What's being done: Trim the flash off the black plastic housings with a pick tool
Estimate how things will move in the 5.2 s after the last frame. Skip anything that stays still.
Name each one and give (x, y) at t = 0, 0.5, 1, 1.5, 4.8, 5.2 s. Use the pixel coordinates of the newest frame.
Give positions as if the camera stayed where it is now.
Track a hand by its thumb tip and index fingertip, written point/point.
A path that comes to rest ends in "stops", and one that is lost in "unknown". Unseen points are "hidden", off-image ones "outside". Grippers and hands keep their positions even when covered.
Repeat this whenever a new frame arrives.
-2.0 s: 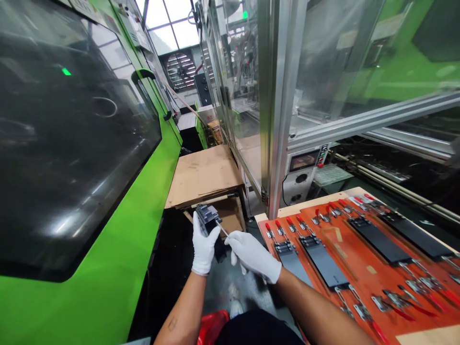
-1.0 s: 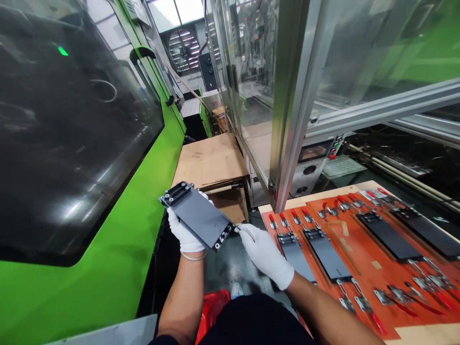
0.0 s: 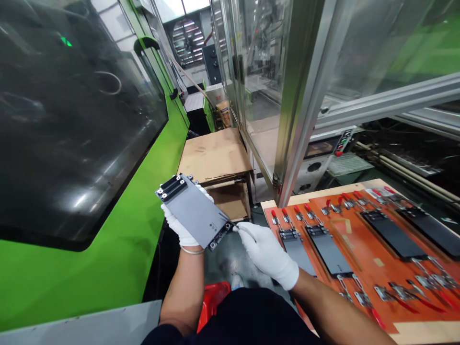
black plastic housing: (194, 211) (195, 211) (192, 214) (196, 212) (178, 241) (192, 225)
thin metal pick tool: (231, 223) (231, 228) (230, 235) (234, 235) (240, 176) (239, 203)
left hand: (167, 199)/(185, 182) (164, 199)/(187, 181) (161, 204)/(183, 184) (168, 204)/(189, 183) (153, 235)/(168, 219) (173, 220)/(186, 208)
right hand: (240, 230)/(232, 240) (240, 235)/(229, 237) (234, 243)/(232, 252) (238, 242)/(234, 250) (238, 182)/(237, 186) (244, 208)/(241, 216)

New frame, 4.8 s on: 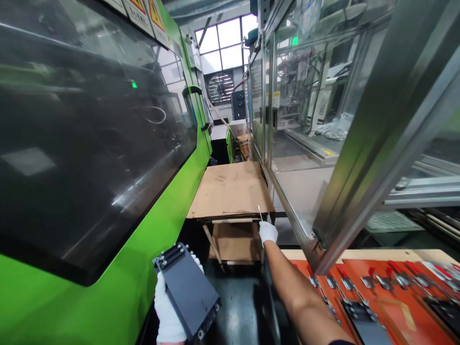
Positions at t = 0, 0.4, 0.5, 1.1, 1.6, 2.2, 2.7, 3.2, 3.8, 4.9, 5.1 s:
black plastic housing: (188, 290) (207, 270) (211, 263) (234, 251) (233, 254) (232, 258) (236, 261) (237, 260) (239, 261) (194, 250) (189, 252)
thin metal pick tool: (260, 214) (259, 249) (255, 261) (257, 289) (255, 287) (257, 280) (251, 285) (252, 282) (247, 282) (257, 301) (255, 295)
left hand: (163, 274)/(183, 258) (188, 259)/(204, 247) (194, 249)/(213, 240) (221, 229)/(240, 233) (218, 232)/(234, 236) (217, 235)/(229, 240) (222, 236)/(237, 244) (222, 237)/(237, 245) (223, 238)/(239, 247) (167, 242)/(193, 211) (157, 246)/(188, 209)
right hand: (258, 221)/(257, 225) (265, 258)/(260, 267) (262, 271)/(260, 284) (279, 297)/(258, 291) (273, 293)/(257, 290) (269, 291)/(262, 301) (266, 291)/(252, 293) (265, 292)/(254, 302) (261, 294)/(247, 296) (285, 328)/(265, 322) (282, 322)/(261, 312)

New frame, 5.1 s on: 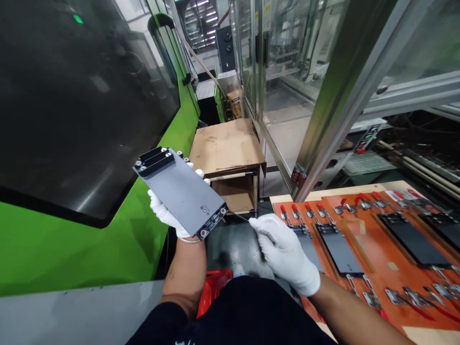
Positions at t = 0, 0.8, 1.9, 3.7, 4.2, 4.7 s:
black plastic housing: (180, 192) (180, 195) (196, 186) (225, 217) (219, 217) (212, 216)
thin metal pick tool: (241, 218) (235, 223) (234, 234) (227, 239) (229, 181) (218, 213)
left hand: (147, 185)/(174, 156) (149, 193)/(170, 165) (169, 182)/(188, 163) (215, 196)/(226, 198) unknown
right hand: (263, 231)/(246, 226) (253, 232)/(241, 236) (254, 245)/(246, 257) (244, 236)/(244, 246) (237, 185)/(240, 191) (226, 213)/(235, 221)

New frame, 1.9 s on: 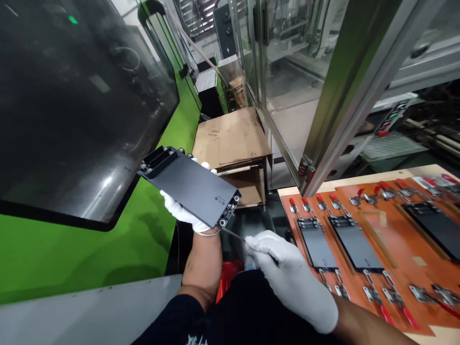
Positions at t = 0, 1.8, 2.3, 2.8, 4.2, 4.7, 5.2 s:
black plastic housing: (191, 187) (229, 214) (223, 214) (216, 214) (226, 217) (232, 219) hidden
thin metal pick tool: (236, 235) (231, 238) (230, 177) (220, 211) (231, 200) (232, 194) (231, 194)
left hand: (162, 186)/(182, 163) (218, 194)/(229, 194) unknown
right hand: (256, 246)/(249, 259) (248, 235)/(248, 245) (239, 181)/(242, 187) (228, 212)/(238, 219) (235, 207)/(234, 208) (231, 201)/(237, 209) (231, 200)/(236, 208)

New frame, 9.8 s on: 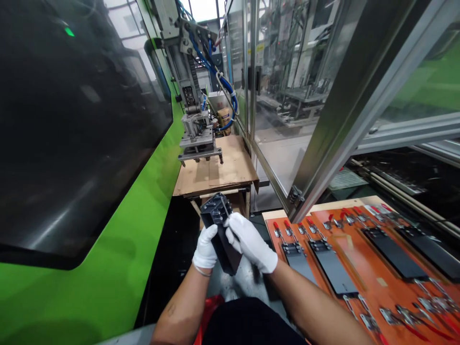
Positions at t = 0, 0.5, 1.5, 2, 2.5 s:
black plastic housing: hidden (222, 228) (208, 212) (211, 226) (216, 236)
thin metal pick tool: (226, 211) (227, 218) (231, 229) (222, 233) (229, 214)
right hand: (225, 217)/(227, 229) (224, 227)/(227, 239) (241, 241)/(243, 254) (225, 223)/(226, 240) (222, 224)/(232, 236)

